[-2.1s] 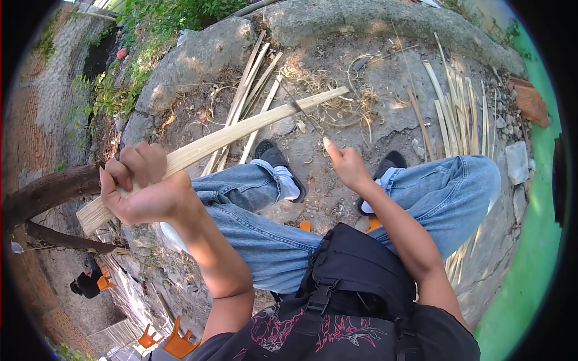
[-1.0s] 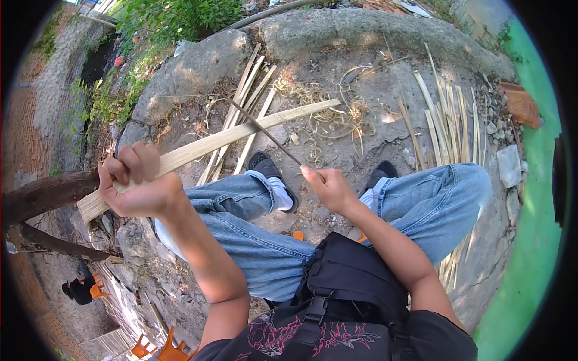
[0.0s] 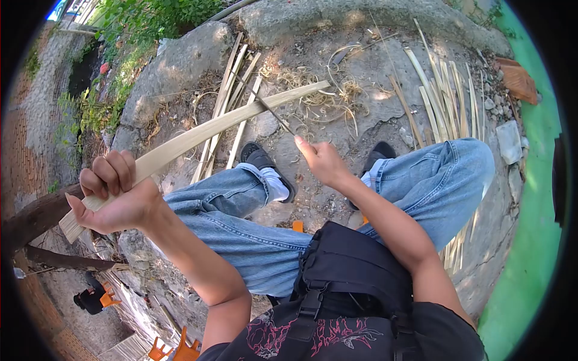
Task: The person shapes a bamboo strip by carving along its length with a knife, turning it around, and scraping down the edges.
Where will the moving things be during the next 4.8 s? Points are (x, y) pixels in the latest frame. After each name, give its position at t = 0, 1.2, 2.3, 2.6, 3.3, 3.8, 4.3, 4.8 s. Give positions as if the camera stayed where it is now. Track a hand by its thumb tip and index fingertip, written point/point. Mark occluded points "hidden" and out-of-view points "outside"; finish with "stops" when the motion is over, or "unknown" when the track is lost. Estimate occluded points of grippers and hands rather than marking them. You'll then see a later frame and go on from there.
long flat bamboo strip: (201, 133) (200, 138) (189, 143) (180, 145) (151, 156) (138, 166) (143, 176) (141, 194)
long knife with wooden handle: (271, 111) (307, 104) (284, 103) (307, 102) (325, 119) (310, 118) (362, 92) (320, 102)
clump of curly bamboo shavings: (330, 96) (330, 96) (330, 96) (330, 96) (330, 96) (330, 96) (343, 83) (334, 79)
left hand: (67, 197)/(101, 194) (68, 219)/(103, 208) (69, 214)/(103, 207) (68, 214)/(100, 209) (53, 206)/(88, 200) (48, 238)/(78, 216) (47, 258)/(70, 241) (43, 265)/(68, 247)
right hand: (303, 136)/(320, 163) (320, 122)/(336, 150) (315, 125)/(330, 151) (324, 119)/(332, 145) (329, 145)/(342, 148) (327, 136)/(342, 146) (363, 108)/(369, 121) (336, 113)/(340, 128)

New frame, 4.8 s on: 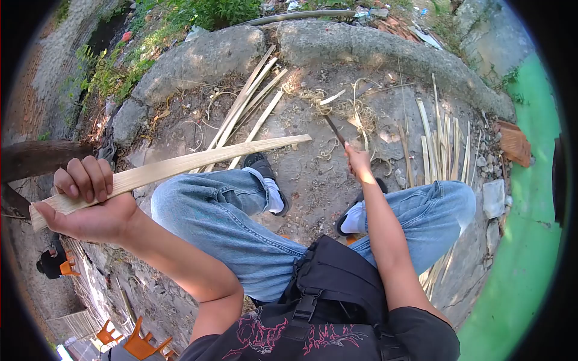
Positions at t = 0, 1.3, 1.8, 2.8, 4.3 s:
long flat bamboo strip: (181, 164) (191, 149) (218, 139) (231, 139) (235, 145)
long knife with wooden handle: (335, 130) (380, 135) (316, 124) (280, 140) (289, 134)
clump of curly bamboo shavings: (354, 113) (379, 113) stops
left hand: (35, 205)/(74, 196) (42, 222)/(83, 195) (62, 187)/(112, 170) (64, 178)/(119, 172) (118, 142)/(150, 163)
right hand: (347, 144)/(347, 157) (374, 147)/(372, 161) (338, 152)/(334, 172) (306, 175)/(311, 194) (314, 169)/(318, 196)

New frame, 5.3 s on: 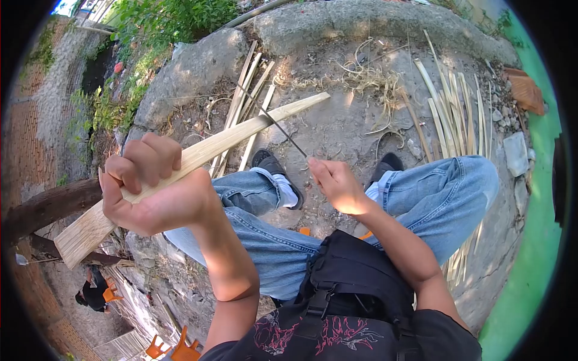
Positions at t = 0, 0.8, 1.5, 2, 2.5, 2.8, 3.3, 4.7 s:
long flat bamboo strip: (203, 152) (207, 146) (185, 174) (197, 172) (203, 165) (199, 169) (203, 165) (198, 163)
long knife with wooden handle: (277, 125) (270, 133) (262, 147) (276, 130) (270, 137) (276, 138) (269, 144) (283, 143)
left hand: (104, 174)/(136, 188) (105, 171)/(132, 184) (63, 215)/(102, 222) (73, 217)/(107, 223) (78, 216)/(107, 223) (77, 220)/(102, 223) (85, 226)/(104, 226) (74, 199)/(96, 214)
right hand: (312, 161)/(322, 183) (311, 162)/(320, 181) (295, 174)/(308, 198) (304, 163)/(314, 190) (302, 171)/(310, 195) (302, 164)/(313, 187) (296, 165)/(306, 187) (304, 165)/(314, 186)

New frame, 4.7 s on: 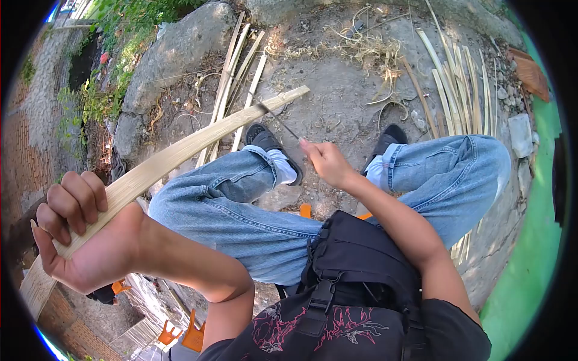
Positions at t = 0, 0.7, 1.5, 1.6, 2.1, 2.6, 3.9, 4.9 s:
long flat bamboo strip: (170, 157) (167, 150) (175, 147) (170, 149) (170, 141) (172, 142) (180, 134) (136, 150)
long knife with wooden handle: (276, 118) (284, 105) (256, 107) (269, 104) (254, 110) (278, 105) (239, 112) (289, 102)
left hand: (41, 230)/(67, 239) (43, 215)/(63, 227) (46, 230)/(66, 237) (45, 229)/(65, 236) (40, 215)/(59, 224) (43, 219)/(61, 228) (47, 214)/(63, 226) (35, 211)/(53, 206)
right hand: (301, 142)/(313, 164) (306, 130)/(320, 152) (292, 128)/(306, 156) (297, 127)/(309, 151) (289, 136)/(301, 157) (299, 128)/(311, 148) (283, 136)/(294, 158) (301, 134)/(315, 148)

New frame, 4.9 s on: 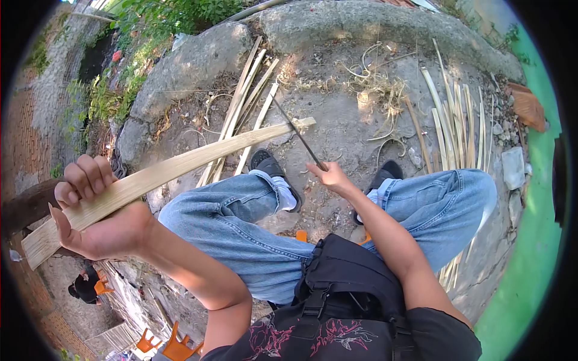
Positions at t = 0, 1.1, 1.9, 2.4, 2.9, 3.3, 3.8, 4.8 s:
long flat bamboo strip: (173, 168) (196, 166) (208, 152) (209, 148) (211, 150) (207, 151) (204, 149) (200, 143)
long knife with wooden handle: (299, 134) (265, 144) (295, 137) (264, 140) (308, 137) (303, 139) (301, 137) (262, 142)
left hand: (57, 208)/(78, 206) (90, 179)/(123, 202) (91, 168)/(119, 193) (96, 166)/(119, 191) (98, 172)/(120, 197) (98, 167)/(117, 193) (96, 156)/(114, 182) (95, 148)/(111, 174)
right hand: (308, 166)/(319, 179) (289, 185)/(300, 188) (310, 177)/(315, 181) (296, 176)/(302, 179) (310, 168)/(315, 173) (307, 170)/(313, 176) (311, 167)/(318, 174) (295, 176)/(303, 179)

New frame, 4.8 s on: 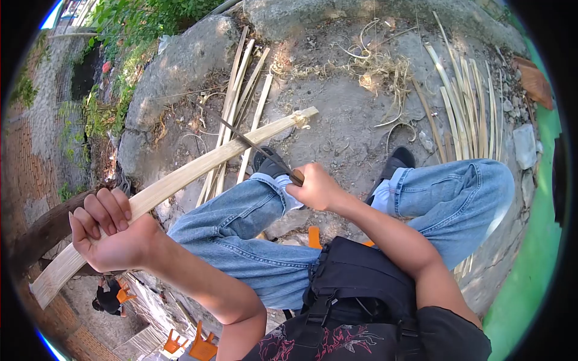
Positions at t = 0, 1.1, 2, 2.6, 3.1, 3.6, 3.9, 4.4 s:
long flat bamboo strip: (179, 179) (163, 189) (143, 196) (123, 194) (170, 170) (174, 172) (179, 170) (182, 169)
long knife with wooden handle: (257, 149) (289, 133) (259, 139) (304, 137) (264, 138) (300, 134) (249, 139) (251, 143)
left hand: (72, 215)/(95, 236) (71, 218)/(95, 238) (73, 217)/(95, 233) (64, 217)/(89, 232) (65, 208)/(89, 229) (69, 208)/(92, 231) (70, 203)/(91, 225) (72, 204)/(92, 227)
right hand: (298, 182)/(307, 183) (308, 175)/(315, 178) (302, 182)/(309, 182) (315, 173)/(322, 175) (305, 175)/(312, 176) (315, 174)/(320, 174) (301, 182)/(308, 182) (304, 186)/(308, 185)

